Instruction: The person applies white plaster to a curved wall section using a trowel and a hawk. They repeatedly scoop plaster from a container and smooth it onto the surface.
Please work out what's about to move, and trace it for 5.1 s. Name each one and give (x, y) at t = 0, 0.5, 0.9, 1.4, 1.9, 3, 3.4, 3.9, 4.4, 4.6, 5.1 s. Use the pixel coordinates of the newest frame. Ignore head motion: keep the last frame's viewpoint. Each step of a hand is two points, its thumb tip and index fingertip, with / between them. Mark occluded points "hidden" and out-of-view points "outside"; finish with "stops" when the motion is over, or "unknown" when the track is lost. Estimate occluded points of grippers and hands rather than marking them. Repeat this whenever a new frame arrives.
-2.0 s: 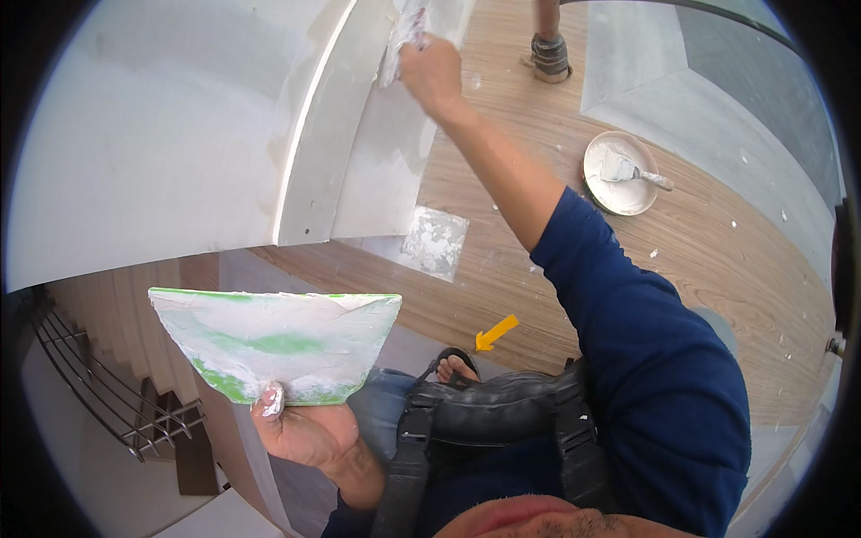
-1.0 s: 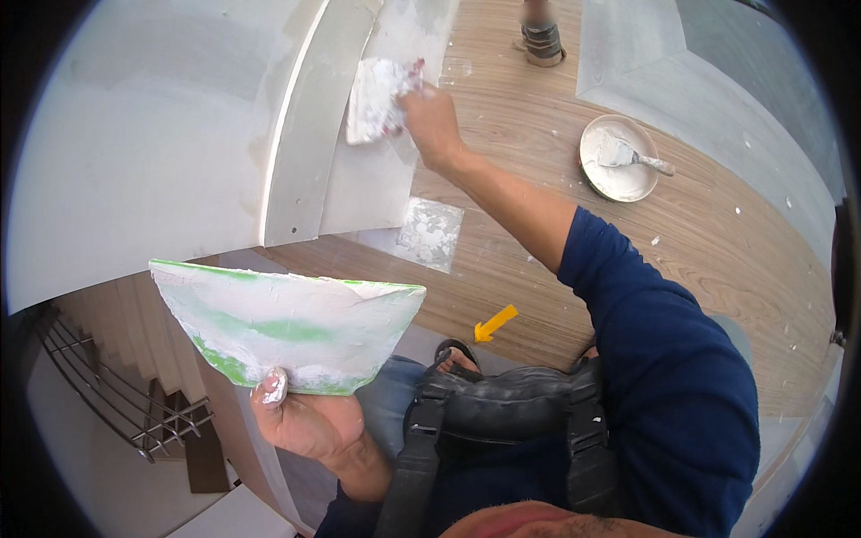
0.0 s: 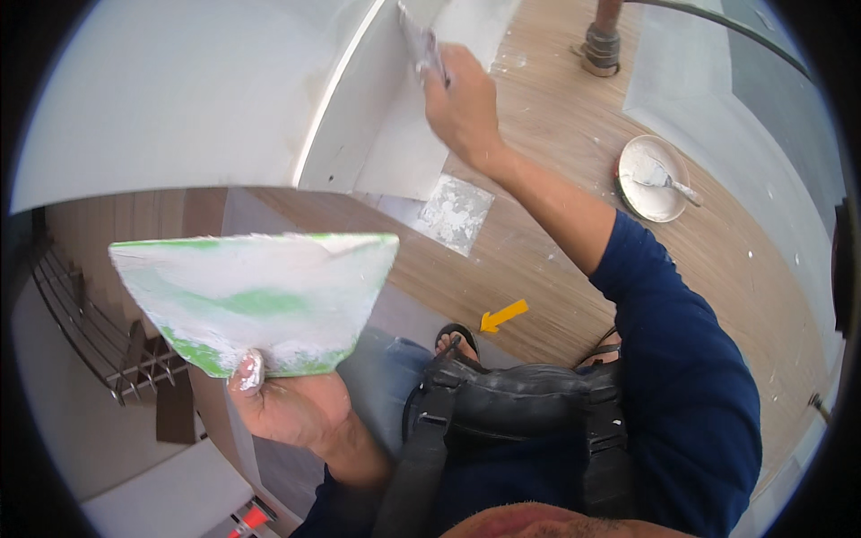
green plaster-covered scraper: (256, 299) (222, 306) (456, 172) (591, 213) (601, 212) (582, 144) (567, 165) (556, 177) (571, 172) (574, 163) (576, 95)
red plaster-covered scraper: (421, 44) (365, 177) (610, 110) (638, 163) (645, 195) (647, 191) (666, 194) (644, 191) (642, 166) (628, 180) (664, 161)
left hand: (241, 365)/(220, 299) (215, 372)/(190, 329) (404, 177)/(418, 163) (583, 205)/(581, 205) (593, 210)/(595, 207) (552, 134)/(565, 128) (540, 152)/(551, 147) (535, 166)/(541, 162) (544, 160)/(552, 155) (546, 150)/(557, 145) (561, 127)/(564, 109)
right hand: (429, 71)/(429, 58) (401, 202)/(373, 182) (628, 110)/(625, 108) (659, 173)/(651, 168) (663, 193)/(645, 181) (671, 211)/(664, 193) (676, 192)/(676, 191) (648, 175)/(651, 180) (662, 179)/(657, 161) (648, 207)/(640, 188) (676, 175)/(672, 172)

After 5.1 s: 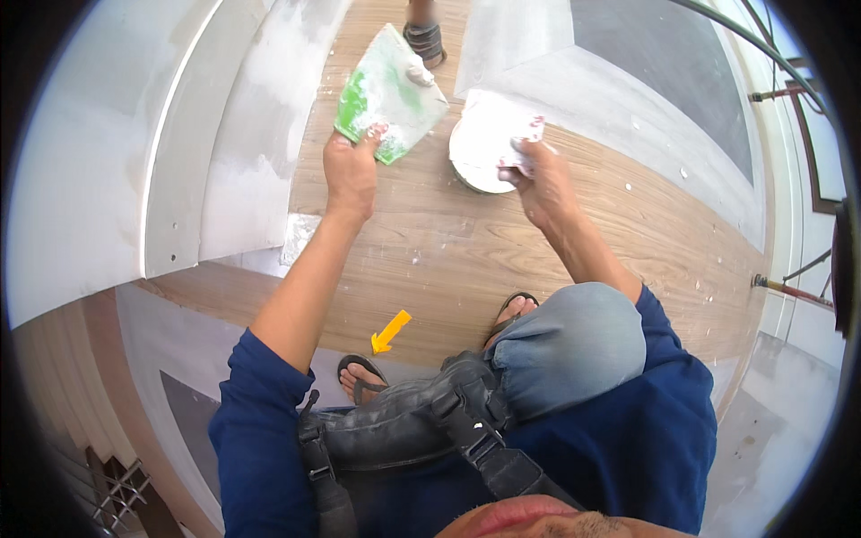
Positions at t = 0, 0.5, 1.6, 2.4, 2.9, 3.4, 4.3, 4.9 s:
green plaster-covered scraper: (390, 94) (358, 211) (337, 308) (297, 292) (296, 290) (296, 291) (296, 293) (302, 309)
red plaster-covered scraper: (500, 130) (383, 93) (265, 111) (245, 78) (253, 74) (264, 63) (308, 30) (287, 78)
left hand: (380, 131)/(381, 112) (325, 239)/(333, 230) (308, 327)/(305, 323) (261, 302)/(262, 299) (263, 299)/(262, 297) (267, 302)/(261, 297) (266, 301)/(261, 297) (271, 316)/(274, 310)
right hand: (516, 140)/(513, 138) (411, 104)/(404, 101) (280, 112)/(274, 112) (245, 90)/(246, 102) (264, 79)/(258, 87) (279, 64)/(274, 70) (312, 45)/(321, 36) (290, 102)/(287, 90)

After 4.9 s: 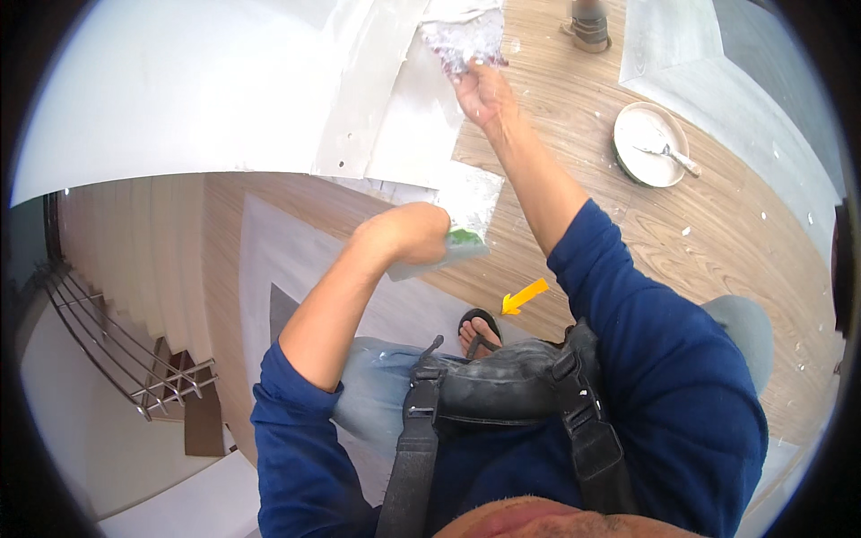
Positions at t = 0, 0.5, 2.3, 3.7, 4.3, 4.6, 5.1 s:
green plaster-covered scraper: (455, 247) (444, 258) (440, 263) (451, 267) (428, 241) (417, 252) (372, 235)
red plaster-covered scraper: (461, 36) (438, 108) (410, 130) (421, 125) (438, 217) (450, 236) (444, 208)
left hand: (423, 247)/(425, 244) (432, 248)/(433, 247) (434, 250)/(435, 247) (448, 255)/(449, 254) (406, 256)/(420, 243) (405, 264)/(419, 247) (379, 270)/(378, 257)
right hand: (465, 58)/(461, 47) (453, 122)/(445, 110) (420, 127)/(408, 133) (436, 122)/(428, 124) (473, 225)/(439, 218) (489, 234)/(450, 233) (463, 202)/(458, 210)

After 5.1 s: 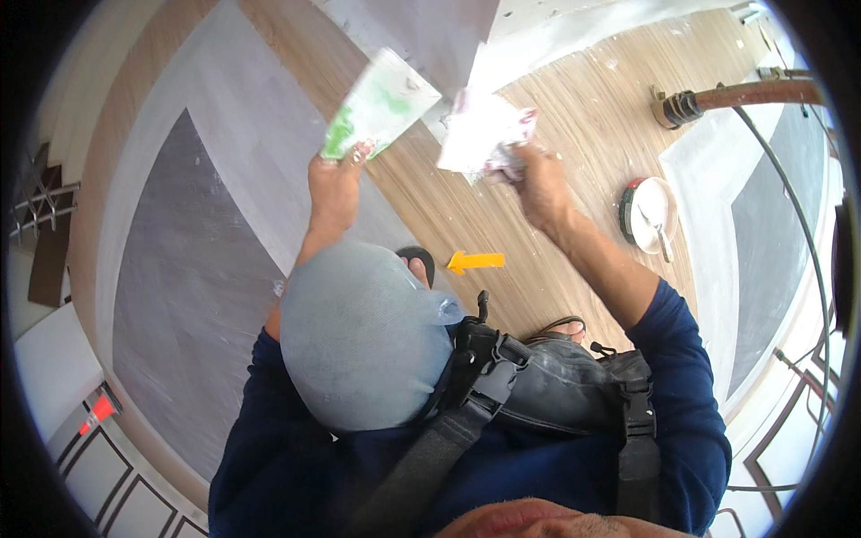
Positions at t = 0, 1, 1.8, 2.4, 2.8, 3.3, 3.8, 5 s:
green plaster-covered scraper: (381, 106) (323, 83) (327, 105) (339, 103) stops
red plaster-covered scraper: (484, 134) (612, 40) (566, 66) (586, 50) (604, 33) (609, 11) (641, 18) (657, 34)
left hand: (363, 149)/(367, 134) (312, 63)/(306, 64) (313, 97)/(314, 92) (325, 93)/(324, 87) (330, 91)/(328, 86) (322, 92)/(323, 86) (322, 92)/(324, 86) (329, 92)/(329, 85)
right hand: (511, 144)/(496, 146) (619, 72)/(596, 56) (572, 79)/(560, 66) (597, 67)/(588, 56) (606, 43)/(596, 35) (621, 17)/(605, 17) (644, 28)/(631, 25) (656, 46)/(646, 35)

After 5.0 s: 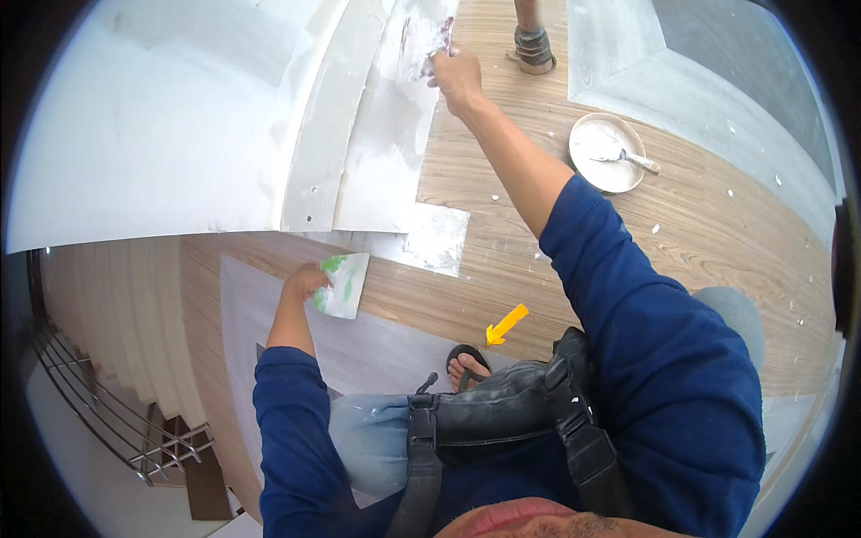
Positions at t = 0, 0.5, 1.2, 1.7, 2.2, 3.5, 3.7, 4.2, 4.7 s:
red plaster-covered scraper: (425, 47) (390, 56) (407, 14) (395, 48) hidden (394, 30) (378, 22) (389, 18) (368, 33)
right hand: (434, 57)/(424, 57) (407, 75)/(399, 60) (407, 10)/outside (427, 52)/(407, 38) outside (401, 44)/(391, 23) (385, 40)/(379, 20) (391, 22)/(386, 5) (376, 69)/(372, 54)

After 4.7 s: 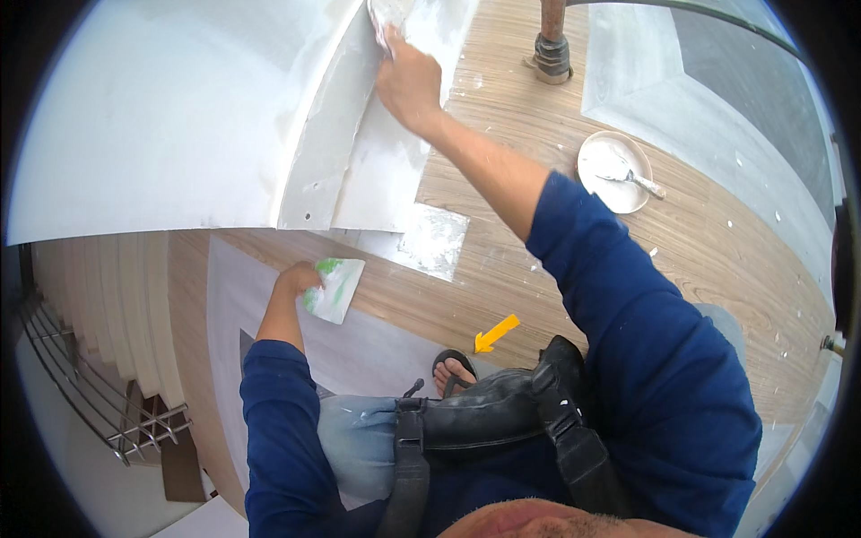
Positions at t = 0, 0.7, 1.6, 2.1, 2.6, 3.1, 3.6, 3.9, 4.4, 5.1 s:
green plaster-covered scraper: (334, 289) (333, 293) (338, 292) (327, 298) (336, 291) (337, 296) (339, 297) (343, 293) (352, 298) (351, 290)
red plaster-covered scraper: (386, 23) hidden (394, 88) (426, 53) (394, 128) (381, 204) (391, 182) (376, 208) (404, 142) (355, 245)
left hand: (322, 289)/(318, 281) (318, 295)/(314, 287) (323, 290)/(320, 283) (313, 298)/(312, 290) (321, 290)/(319, 280) (321, 296)/(322, 289) (325, 295)/(327, 288) (328, 290)/(330, 283) (333, 291)/(341, 285) (334, 285)/(340, 280)
right hand: (390, 61)/(388, 45) outside/(421, 0) (412, 104)/(403, 81) (438, 54)/(429, 47) (407, 145)/(399, 123) (400, 218)/(389, 201) (404, 190)/(402, 186) (390, 224)/(378, 200) (425, 154)/(415, 146) (381, 241)/(357, 226)

